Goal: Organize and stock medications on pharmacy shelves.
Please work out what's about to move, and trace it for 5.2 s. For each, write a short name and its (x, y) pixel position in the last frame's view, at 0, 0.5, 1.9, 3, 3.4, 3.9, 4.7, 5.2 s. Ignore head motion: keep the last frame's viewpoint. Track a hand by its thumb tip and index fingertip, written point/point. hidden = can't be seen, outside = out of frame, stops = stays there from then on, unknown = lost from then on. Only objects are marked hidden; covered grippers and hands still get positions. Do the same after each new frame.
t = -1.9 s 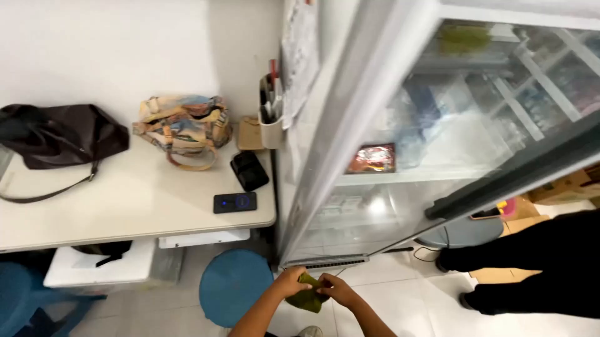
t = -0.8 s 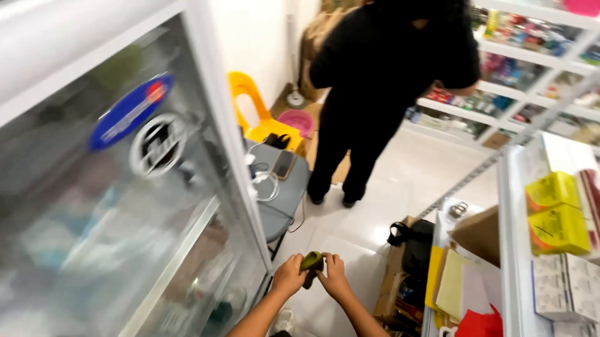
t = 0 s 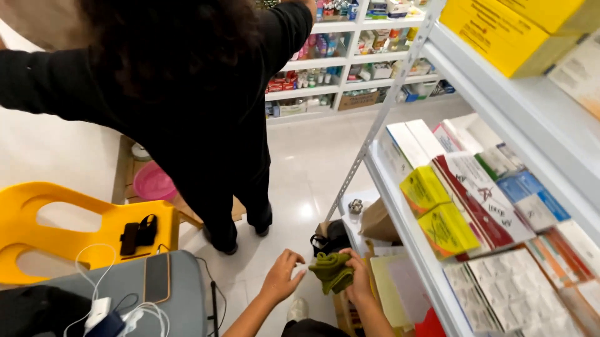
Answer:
olive green cloth: (331, 271) (240, 246) outside outside outside (143, 296) (135, 268) (12, 276)
phone in an orange case: (157, 278) (157, 278) (157, 278) (157, 278) (157, 278) (145, 287) (123, 303) outside
left hand: (305, 270)/(304, 263) (215, 269)/(213, 268) outside outside outside outside outside outside
right hand: (345, 264)/(342, 254) (226, 221)/(237, 233) outside outside outside (122, 325)/(109, 325) (128, 306)/(103, 307) outside

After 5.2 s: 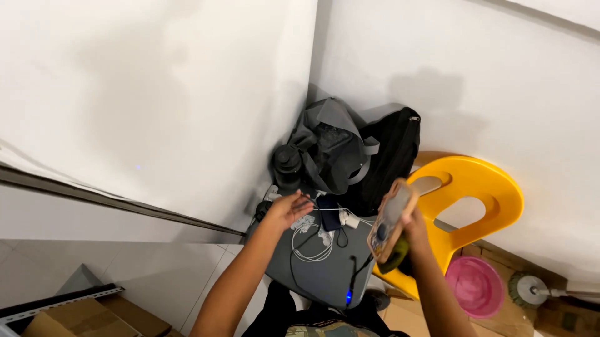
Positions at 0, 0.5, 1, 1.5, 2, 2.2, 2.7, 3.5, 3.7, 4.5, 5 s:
olive green cloth: (396, 255) (399, 134) (378, 105) (352, 155) (353, 162) (352, 157) (350, 155) (333, 263) (352, 256) (355, 223) (363, 223)
phone in an orange case: (392, 220) (442, 80) (372, 91) (320, 176) (325, 174) (327, 170) (329, 165) (333, 157) stops
black cable with a blue light: (305, 202) (303, 197) (310, 214) (300, 218) (308, 199) (310, 200) (292, 211) (314, 200) (313, 200) (301, 194) (301, 194)
coiled white cable with charger: (312, 243) (312, 243) (312, 243) (312, 243) (312, 243) (312, 243) (312, 243) (317, 238) (317, 241) (314, 222) (319, 216)
navy blue power bank: (329, 213) (329, 213) (329, 213) (329, 213) (329, 213) (329, 213) (329, 213) (329, 213) (329, 213) (325, 201) (332, 199)
left hand: (299, 190)/(303, 195) (290, 188)/(304, 188) (319, 216)/(312, 226) (306, 185)/(305, 190) (306, 192)/(303, 179) (307, 204)/(306, 193) (305, 232)/(285, 224) (314, 200)/(313, 199) (312, 197)/(313, 197) (285, 226)/(254, 233) (280, 216)/(263, 212)
right hand: (401, 218)/(394, 193) (442, 91)/(480, 53) (341, 122)/(390, 69) (327, 193)/(308, 172) (333, 176)/(324, 167) (326, 165)/(325, 166) (322, 169)/(323, 167) (329, 236)/(332, 232) (314, 258)/(309, 233) (326, 217)/(310, 208) (331, 215)/(319, 204)

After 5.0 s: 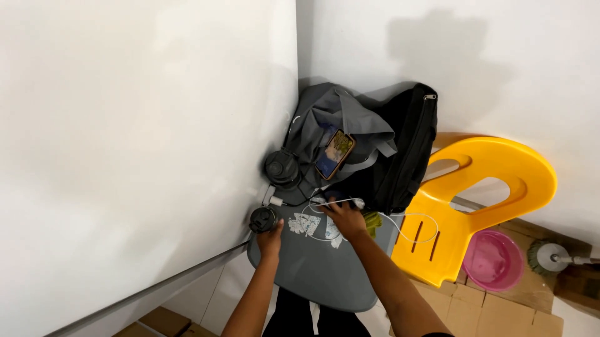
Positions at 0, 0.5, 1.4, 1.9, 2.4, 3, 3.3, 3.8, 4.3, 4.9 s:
olive green cloth: (371, 223) (369, 219) outside outside outside outside outside outside stops
small black tumbler: (263, 221) (268, 212) (242, 275) hidden hidden hidden hidden hidden hidden hidden
coiled white cable with charger: (323, 220) (323, 230) (300, 301) hidden hidden hidden hidden hidden hidden hidden
navy blue power bank: (336, 200) (339, 202) (315, 285) hidden hidden hidden hidden hidden hidden hidden
left hand: (282, 221)/(264, 216) (288, 223)/(259, 224) outside outside outside outside outside outside outside outside
right hand: (336, 216)/(322, 206) (328, 219)/(332, 212) outside outside outside outside outside outside outside outside

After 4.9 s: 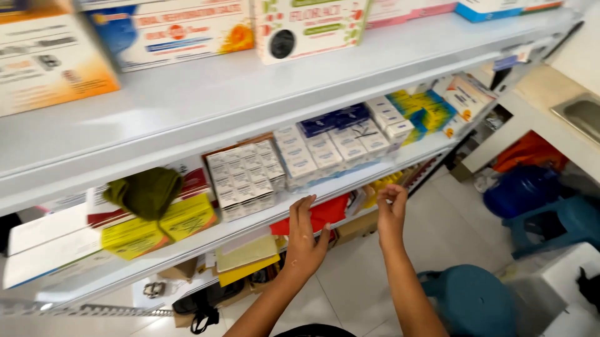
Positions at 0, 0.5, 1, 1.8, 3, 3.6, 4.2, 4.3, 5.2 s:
stack of yellow and blue medicine boxes: (419, 126) (419, 126) (419, 126) (431, 122) (446, 137) (472, 126) (432, 163) (438, 162) (456, 164)
pair of yellow and blue medicine boxes: hidden hidden hidden hidden hidden (505, 91) (505, 91) (485, 101) (525, 108)
left hand: (326, 223)/(316, 196) (398, 181)/(393, 152) (438, 143)/(433, 119) (441, 126)/(443, 101) (461, 141)/(456, 120) (477, 147)/(450, 108) (438, 160)/(416, 149) (444, 158)/(412, 145) (453, 160)/(427, 151)
right hand: (383, 195)/(388, 188) (421, 164)/(424, 157) (452, 127)/(463, 120) (468, 136)/(473, 124) (450, 143)/(441, 122) (475, 137)/(473, 111) (449, 115)/(442, 112) (438, 124)/(432, 111) (476, 147)/(466, 134)

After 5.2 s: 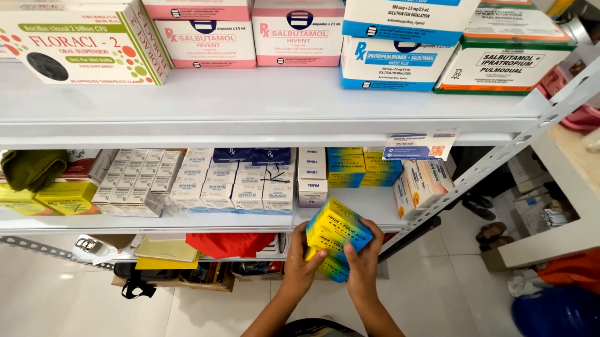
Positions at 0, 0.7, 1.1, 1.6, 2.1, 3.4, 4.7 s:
stack of yellow and blue medicine boxes: (330, 255) (337, 256) (344, 263) (286, 266) (277, 269) (307, 259) (306, 257)
pair of yellow and blue medicine boxes: (339, 226) (361, 235) (365, 245) (254, 268) (240, 250) (304, 251) (299, 249)
left hand: (326, 249)/(311, 225) (322, 248)/(319, 227) (330, 257)/(324, 231) (286, 273)/(263, 226) (268, 260)/(257, 230) (300, 253)/(286, 231) (299, 249)/(288, 228)
right hand: (348, 245)/(363, 223) (361, 244)/(373, 218) (363, 249)/(378, 226) (298, 260)/(314, 236) (318, 261)/(319, 236) (345, 196)/(370, 181) (336, 197)/(359, 177)

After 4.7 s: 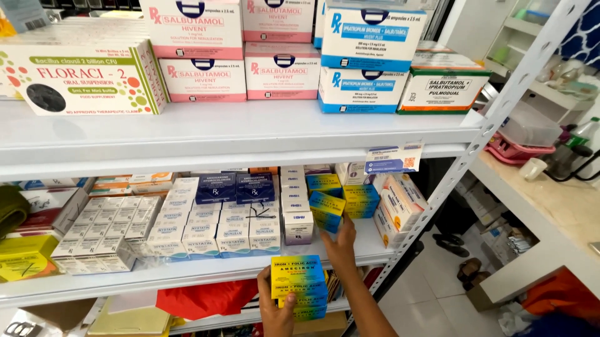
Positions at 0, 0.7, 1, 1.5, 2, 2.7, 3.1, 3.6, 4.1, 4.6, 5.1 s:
stack of yellow and blue medicine boxes: (299, 298) (301, 296) (299, 290) (299, 289) (256, 310) outside outside outside outside outside outside
pair of yellow and blue medicine boxes: (297, 272) (297, 269) (296, 264) (299, 262) (241, 275) outside outside outside outside outside outside
yellow and blue medicine box: (327, 211) (328, 213) (334, 217) (349, 227) (283, 258) (53, 322) outside outside hidden outside outside
left hand: (292, 288)/(276, 268) (292, 283)/(276, 266) (292, 279)/(276, 261) (293, 274)/(280, 255) (255, 306)/(236, 275) outside outside outside outside outside outside
right hand: (322, 231)/(342, 211) (322, 232)/(349, 212) (331, 233)/(348, 219) (344, 242)/(359, 228) (286, 285)/(294, 240) outside/(76, 313) outside outside unknown

